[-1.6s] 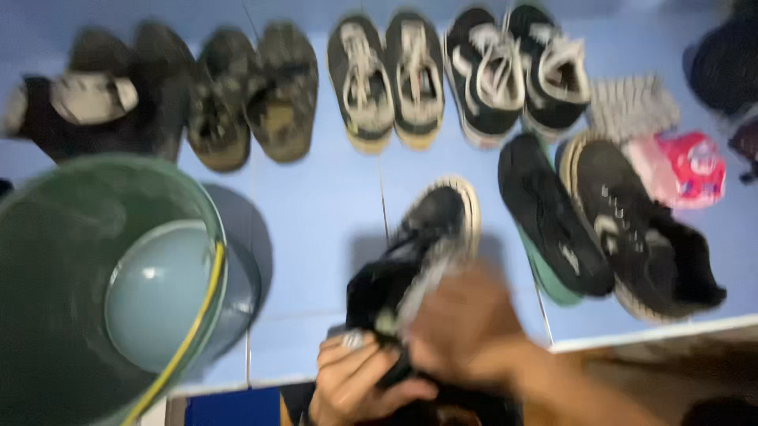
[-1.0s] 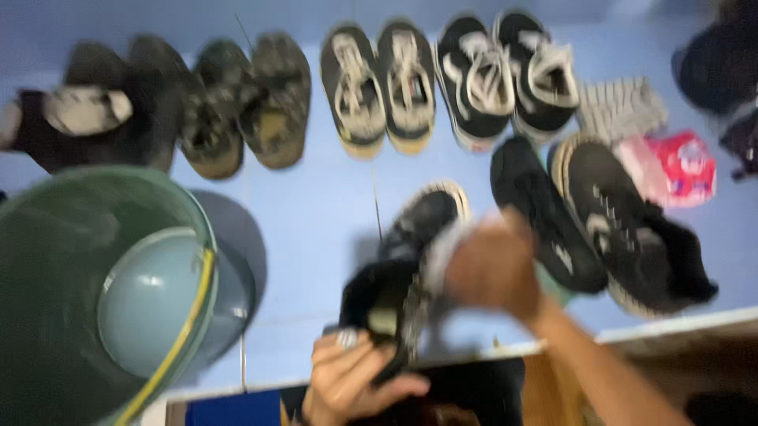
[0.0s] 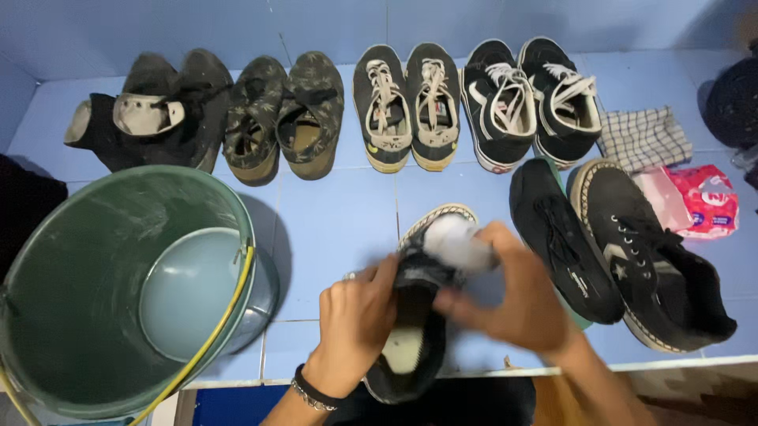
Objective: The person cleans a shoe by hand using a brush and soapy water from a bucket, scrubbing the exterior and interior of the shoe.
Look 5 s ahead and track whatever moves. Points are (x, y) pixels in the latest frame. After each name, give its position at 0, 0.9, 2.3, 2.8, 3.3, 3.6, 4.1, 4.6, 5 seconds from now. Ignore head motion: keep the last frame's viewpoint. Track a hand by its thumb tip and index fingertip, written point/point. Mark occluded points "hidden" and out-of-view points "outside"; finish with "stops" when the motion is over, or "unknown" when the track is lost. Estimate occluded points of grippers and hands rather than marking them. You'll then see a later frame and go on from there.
black canvas sneaker with star logo and cream sole: (417, 302) (413, 275) (405, 275) (400, 285) (376, 289) (374, 303) (370, 320) (366, 309) (359, 315)
white scrub brush with handle: (458, 245) (498, 155) (440, 308) (451, 245) (446, 250) (427, 273) (498, 244) (428, 305) (477, 273)
left hand: (381, 296)/(394, 267) (363, 297)/(387, 269) (378, 275)/(380, 281) (373, 278)/(408, 250) (366, 298)/(398, 264) (422, 331)/(409, 300) (407, 327)/(402, 307) (358, 328)/(396, 293) (344, 324)/(393, 303)
right hand: (441, 295)/(467, 254) (456, 191)/(489, 188) (436, 355)/(459, 348) (448, 256)/(456, 250) (432, 270)/(451, 282) (409, 304)/(433, 306) (465, 262)/(494, 280) (419, 328)/(444, 341) (455, 291)/(474, 308)

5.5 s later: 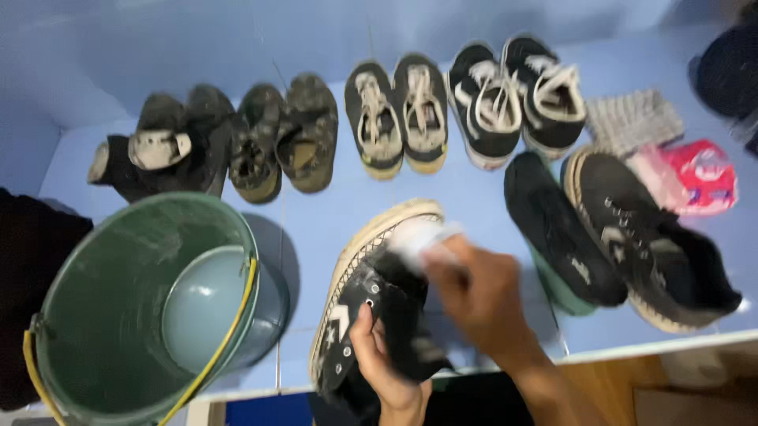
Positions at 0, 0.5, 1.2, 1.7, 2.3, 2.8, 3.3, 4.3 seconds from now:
black canvas sneaker with star logo and cream sole: (377, 302) (371, 304) (372, 325) (396, 318) (413, 268) (419, 263) (420, 256) (422, 247)
white scrub brush with handle: (426, 243) (415, 277) (489, 282) (539, 256) (490, 222) (534, 195) (396, 221) (396, 231)
left hand: (361, 312)/(391, 273) (353, 318)/(374, 281) (446, 332)/(419, 303) (439, 342)/(441, 331) (415, 239)/(450, 247) (384, 284)/(365, 235) (367, 316)/(360, 255) (367, 311)/(364, 252)
right hand: (424, 272)/(442, 286) (414, 297)/(424, 304) (512, 273)/(534, 307) (540, 276)/(540, 276) (467, 264)/(490, 237) (527, 257)/(532, 240) (398, 241)/(403, 239) (388, 270)/(384, 256)

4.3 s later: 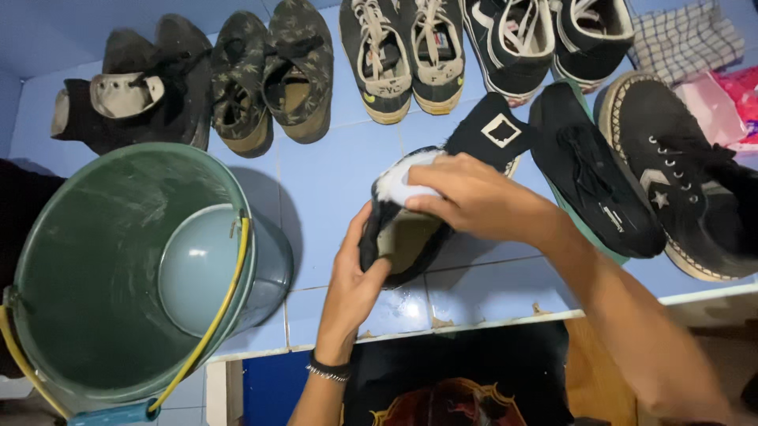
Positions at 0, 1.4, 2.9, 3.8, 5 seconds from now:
black canvas sneaker with star logo and cream sole: (438, 199) (415, 193) (413, 186) stops
white scrub brush with handle: (409, 182) (365, 191) (371, 225) (374, 210) (373, 191)
left hand: (379, 271)/(373, 207) (393, 271)/(368, 218) (400, 268)/(362, 214) (401, 269)/(372, 223) (398, 271)/(375, 221)
right hand: (401, 226)/(396, 211) (385, 199)/(398, 210) (394, 189)/(384, 199) (397, 185)/(401, 203) (395, 188)/(403, 210)

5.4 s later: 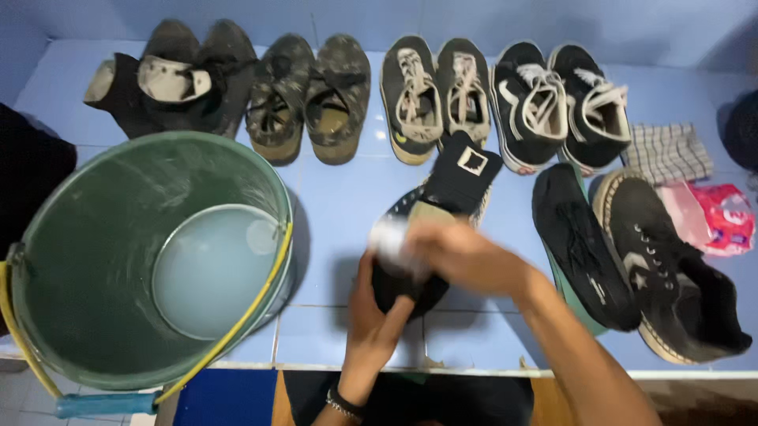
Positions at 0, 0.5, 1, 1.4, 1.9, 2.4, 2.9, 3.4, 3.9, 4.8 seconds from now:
black canvas sneaker with star logo and cream sole: (432, 225) (435, 219) (426, 224) (413, 240) stops
white scrub brush with handle: (397, 243) (396, 236) (399, 216) (447, 171) (190, 189) (169, 265) (197, 269) (152, 285) (178, 295) (157, 259)
left hand: (405, 300)/(375, 244) (405, 297)/(375, 241) (403, 301)/(378, 241) (389, 336)/(357, 291) outside/(122, 400) (163, 405)/(171, 391) (153, 403)/(166, 377) (163, 403)/(178, 401) (155, 405)/(176, 404) (153, 410)/(174, 407)
right hand: (425, 217)/(425, 237) (420, 218)/(422, 236) (420, 216)/(419, 238) (452, 194)/(446, 180) (241, 236)/(208, 171) (184, 287)/(182, 272) (216, 274)/(202, 265) (161, 272)/(120, 274) (192, 300)/(164, 292) (175, 296)/(159, 274)

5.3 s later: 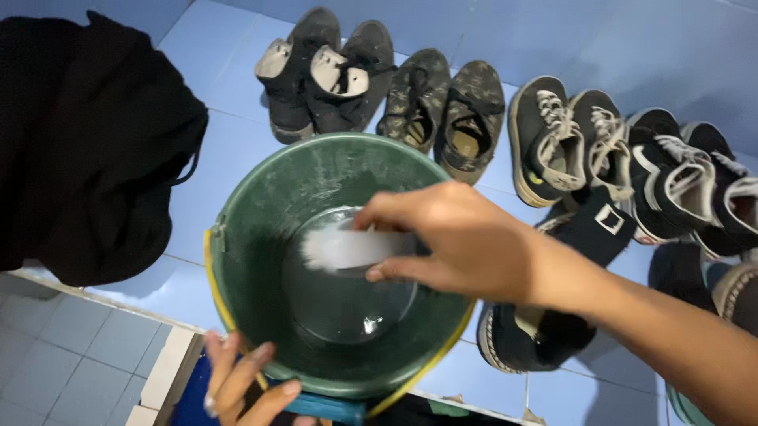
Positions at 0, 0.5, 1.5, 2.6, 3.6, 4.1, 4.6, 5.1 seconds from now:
white scrub brush with handle: (353, 248) (713, 217) (522, 278) (559, 230) (550, 243) (528, 263) (525, 308) (531, 283)
left hand: (299, 417)/(293, 391) (539, 374)/(514, 321) (515, 333)/(510, 265) (516, 331)/(505, 265) (529, 336)/(510, 267) (531, 340)/(517, 282) (526, 340)/(524, 286) (525, 340)/(519, 280)
right hand: (375, 284)/(360, 236) outside/(719, 232) (545, 276)/(532, 270) (562, 257)/(551, 264) (556, 247)/(537, 266) (553, 257)/(539, 283) (555, 289)/(533, 295) (551, 281)/(551, 292)

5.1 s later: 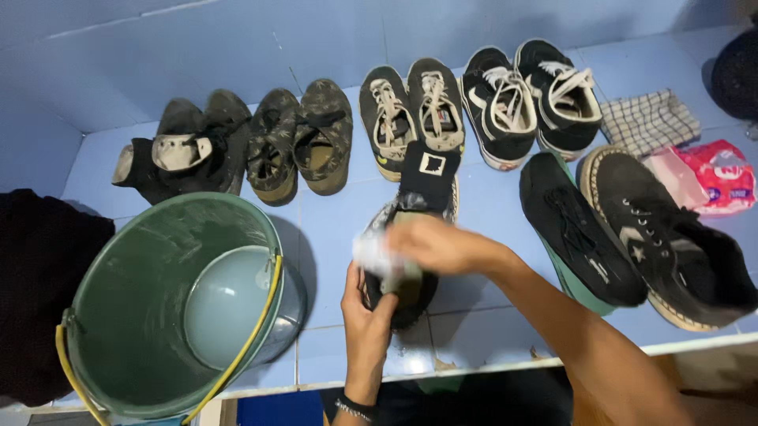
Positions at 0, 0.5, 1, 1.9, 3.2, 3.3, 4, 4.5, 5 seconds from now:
black canvas sneaker with star logo and cream sole: (412, 237) (407, 239) (407, 241) (410, 237) (399, 235) (400, 237) (403, 238) (430, 257) (442, 250)
white scrub brush with handle: (381, 253) (381, 220) (384, 213) (383, 260) (377, 231) (381, 225) (370, 234) (421, 225) (473, 248)
left hand: (392, 303)/(377, 254) (395, 300)/(363, 254) (394, 301)/(362, 252) (366, 291)/(359, 239) (366, 289)/(352, 243) (368, 289)/(353, 244) (361, 291)/(332, 241) (435, 338)/(390, 305) (411, 213)/(425, 187)
right hand: (391, 245)/(408, 252) (389, 233)/(391, 242) (392, 227)/(402, 255) (402, 259)/(417, 252) (392, 258)/(391, 254) (392, 241)/(400, 238) (385, 234)/(386, 243) (445, 228)/(440, 231) (504, 256)/(483, 258)

